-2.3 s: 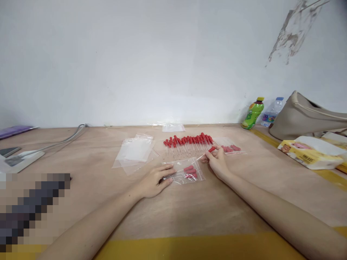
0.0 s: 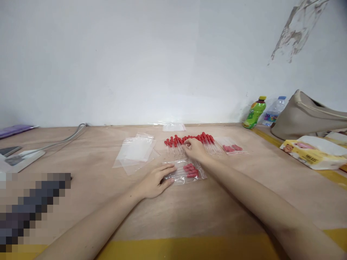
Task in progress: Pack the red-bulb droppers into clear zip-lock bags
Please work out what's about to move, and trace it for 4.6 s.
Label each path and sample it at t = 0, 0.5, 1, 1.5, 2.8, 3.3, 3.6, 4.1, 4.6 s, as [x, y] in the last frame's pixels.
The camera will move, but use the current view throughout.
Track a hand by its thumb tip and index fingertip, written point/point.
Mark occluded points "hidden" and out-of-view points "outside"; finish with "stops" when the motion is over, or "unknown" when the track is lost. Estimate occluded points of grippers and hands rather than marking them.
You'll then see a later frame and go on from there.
red-bulb dropper: hidden [178, 145] [208, 152] [205, 152] [193, 161] [188, 164] [186, 164] hidden hidden
right hand: [183, 145]/[185, 144] [176, 143]/[178, 142] [202, 150]/[210, 137] [203, 150]/[209, 146] [196, 159]/[198, 158] [194, 163]/[195, 162] [193, 165]/[195, 162] [194, 164]/[189, 163] [194, 165]/[190, 160]

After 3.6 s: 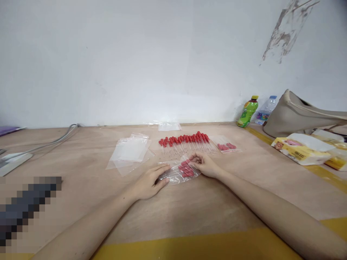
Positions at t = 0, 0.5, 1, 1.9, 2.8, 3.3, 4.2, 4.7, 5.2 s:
clear zip-lock bag: [179, 170] [179, 170] [180, 169] [179, 169] [179, 169] [181, 168] [180, 168] [181, 167] [196, 141]
left hand: [169, 179]/[174, 167] [168, 180]/[173, 167] [169, 179]/[173, 167] [169, 179]/[175, 168] [169, 179]/[175, 168] [169, 180]/[175, 169] [169, 179]/[176, 168] [169, 180]/[175, 168] [144, 158]/[141, 152]
right hand: [188, 164]/[190, 162] [189, 163]/[184, 163] [189, 164]/[186, 159] [188, 163]/[189, 167] [186, 164]/[187, 168] [192, 154]/[192, 157] [189, 160]/[193, 160] [189, 158]/[194, 159] [213, 138]/[217, 140]

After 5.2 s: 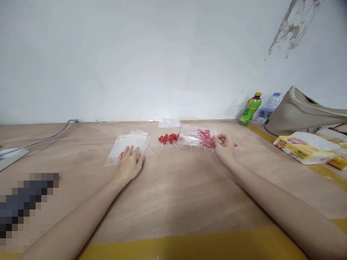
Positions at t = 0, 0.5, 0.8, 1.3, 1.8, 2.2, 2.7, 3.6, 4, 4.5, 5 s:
clear zip-lock bag: [197, 139] [227, 138] [224, 138] [229, 140] stops
clear zip-lock bag: [127, 145] [128, 146] [130, 145] [175, 167] [180, 171] [181, 170] [182, 170] [184, 168] [185, 170] stops
red-bulb dropper: hidden hidden hidden [205, 134] [206, 129] [216, 144] [206, 154] [183, 168] [184, 172] stops
left hand: [143, 156]/[140, 149] [138, 155]/[137, 155] [133, 152]/[132, 153] [160, 177]/[167, 176] [166, 181]/[175, 175] [166, 180]/[176, 174] [167, 180]/[176, 172] [169, 178]/[176, 166] [168, 176]/[175, 171] stops
right hand: [214, 136]/[218, 138] [237, 141]/[248, 136] [228, 139]/[230, 135] [199, 131]/[201, 132] [202, 127]/[202, 127] [217, 139]/[221, 135] [209, 148]/[212, 147] [191, 168]/[192, 168] [199, 151]/[197, 151] [196, 135]/[198, 134] [198, 135]/[197, 133]

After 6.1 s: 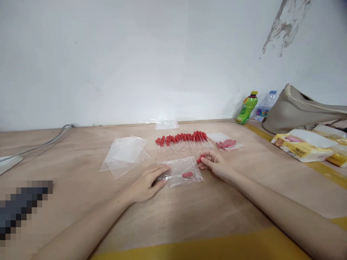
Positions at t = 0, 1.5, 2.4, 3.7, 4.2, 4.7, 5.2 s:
red-bulb dropper: [194, 163] [180, 174] hidden hidden hidden hidden hidden
red-bulb dropper: hidden hidden [186, 168] [179, 171] [179, 171] [179, 171] hidden
red-bulb dropper: hidden hidden hidden [201, 136] [204, 140] [202, 157] [185, 168]

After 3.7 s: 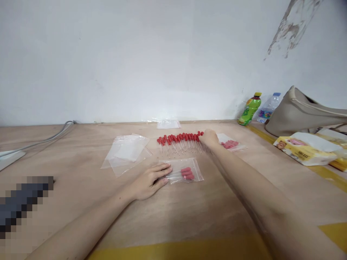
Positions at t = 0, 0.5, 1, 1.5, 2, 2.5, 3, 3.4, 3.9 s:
red-bulb dropper: [203, 136] [206, 140] [204, 157] [187, 167] [182, 166] stops
red-bulb dropper: hidden hidden hidden hidden hidden [204, 139] [201, 136] [212, 152] [206, 157]
right hand: [200, 138]/[202, 137] [204, 137]/[207, 135] [204, 152]/[209, 151] [194, 164]/[197, 163] [191, 163]/[190, 164] [202, 141]/[201, 139] [201, 138]/[202, 129] [209, 149]/[216, 143] [203, 154]/[210, 149]

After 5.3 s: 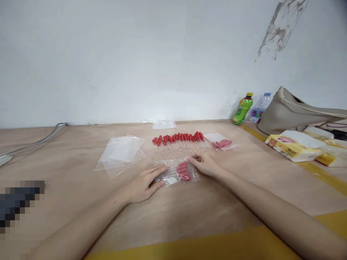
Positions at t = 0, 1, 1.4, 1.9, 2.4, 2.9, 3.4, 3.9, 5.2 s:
clear zip-lock bag: [177, 171] [152, 167] [135, 144] stops
clear zip-lock bag: hidden hidden [118, 163] [118, 163] [135, 170] [160, 179] [163, 182] [173, 171] [175, 170]
red-bulb dropper: hidden hidden hidden hidden hidden hidden [192, 138] [200, 149] [181, 173]
left hand: [164, 182]/[170, 167] [149, 158]/[144, 152] [137, 140]/[135, 132] [127, 145]/[118, 149] unknown
right hand: [189, 159]/[191, 162] [182, 173]/[184, 171] [192, 161]/[195, 160] [192, 163]/[193, 163] [192, 163]/[194, 163] [194, 143]/[193, 142] [191, 140]/[191, 134] [196, 146]/[205, 135] [188, 171]/[188, 169]

